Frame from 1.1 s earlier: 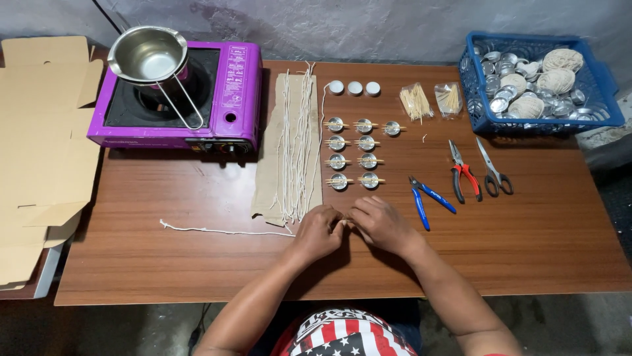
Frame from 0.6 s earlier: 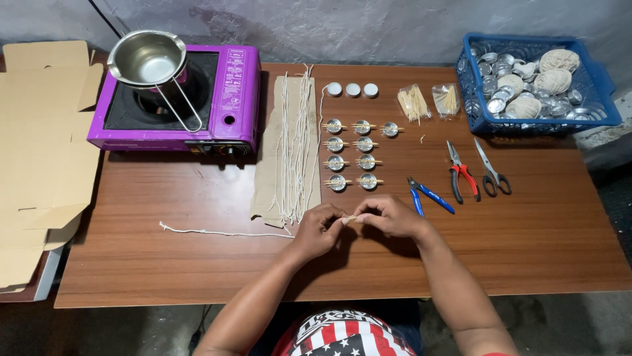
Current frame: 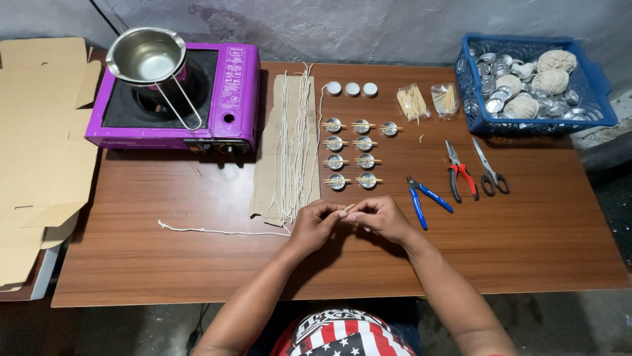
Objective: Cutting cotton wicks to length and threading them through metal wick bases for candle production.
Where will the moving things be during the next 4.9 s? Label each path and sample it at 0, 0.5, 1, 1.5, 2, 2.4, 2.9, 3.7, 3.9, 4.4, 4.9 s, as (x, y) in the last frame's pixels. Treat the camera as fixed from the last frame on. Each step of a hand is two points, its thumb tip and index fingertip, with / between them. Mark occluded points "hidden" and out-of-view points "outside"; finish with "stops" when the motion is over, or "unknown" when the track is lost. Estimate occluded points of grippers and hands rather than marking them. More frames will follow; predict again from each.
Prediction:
wooden toothpick wick holder: (348, 209) (350, 215) (352, 219) (349, 217) (347, 218) (347, 234) (341, 217) (342, 206) (343, 211) (346, 233) (342, 216)
short piece of white string: hidden hidden hidden hidden hidden (349, 240) hidden hidden hidden (347, 216) (347, 217)
left hand: (344, 212)/(344, 207) (345, 219)/(347, 214) (349, 223)/(349, 218) (346, 223)/(343, 217) (345, 225)/(344, 224) (344, 234)/(342, 234) (339, 218)/(340, 220) (339, 209)/(339, 209) (341, 214)/(340, 214) (343, 235)/(343, 234) (339, 217)/(339, 218)
right hand: (349, 217)/(347, 213) (348, 223)/(348, 219) (349, 227)/(351, 221) (349, 226)/(350, 220) (350, 227)/(347, 221) (348, 227)/(349, 226) (345, 217)/(347, 217) (344, 213)/(341, 213) (344, 214)/(341, 214) (349, 225)/(346, 226) (347, 216)/(349, 217)

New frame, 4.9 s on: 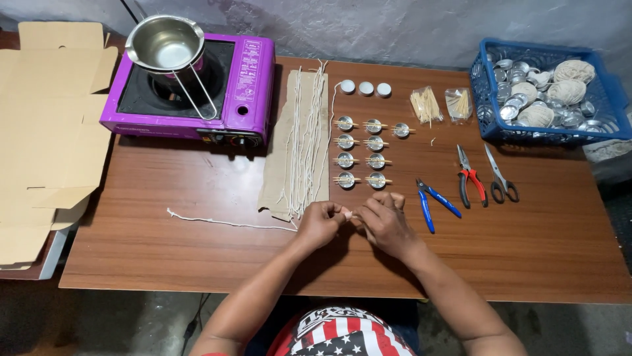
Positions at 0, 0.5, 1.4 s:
wooden toothpick wick holder: (351, 215) (351, 202) (354, 200)
left hand: (347, 215)/(348, 216) (348, 206)/(349, 205) (352, 207)/(352, 201)
right hand: (356, 215)/(358, 216) (359, 219)/(359, 213) (426, 205)/(436, 204)

